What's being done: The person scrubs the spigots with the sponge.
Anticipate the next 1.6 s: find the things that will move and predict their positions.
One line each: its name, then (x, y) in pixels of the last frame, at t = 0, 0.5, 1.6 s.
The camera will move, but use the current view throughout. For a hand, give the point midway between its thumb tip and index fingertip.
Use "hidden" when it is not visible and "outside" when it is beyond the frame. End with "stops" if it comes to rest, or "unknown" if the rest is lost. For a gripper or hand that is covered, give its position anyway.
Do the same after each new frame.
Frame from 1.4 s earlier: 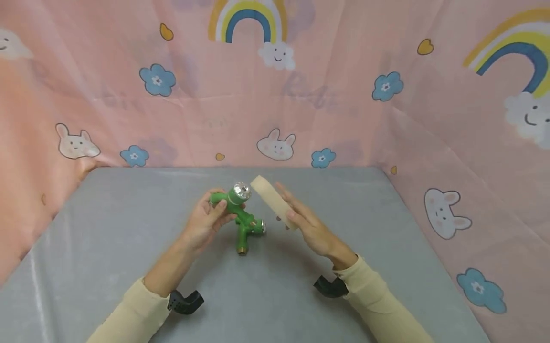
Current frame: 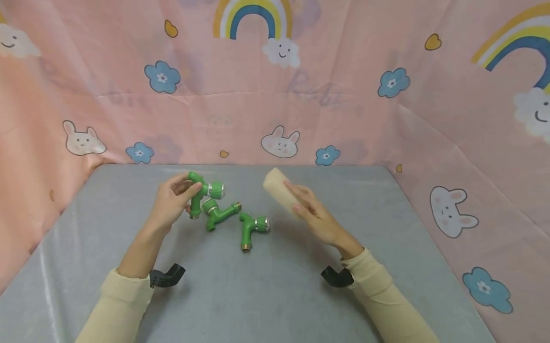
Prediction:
green spigot: (201, 191) (186, 203) (175, 215)
beige sponge: (283, 191) (288, 191) (303, 203)
left hand: (211, 182) (196, 191) (185, 204)
right hand: (297, 193) (299, 194) (313, 203)

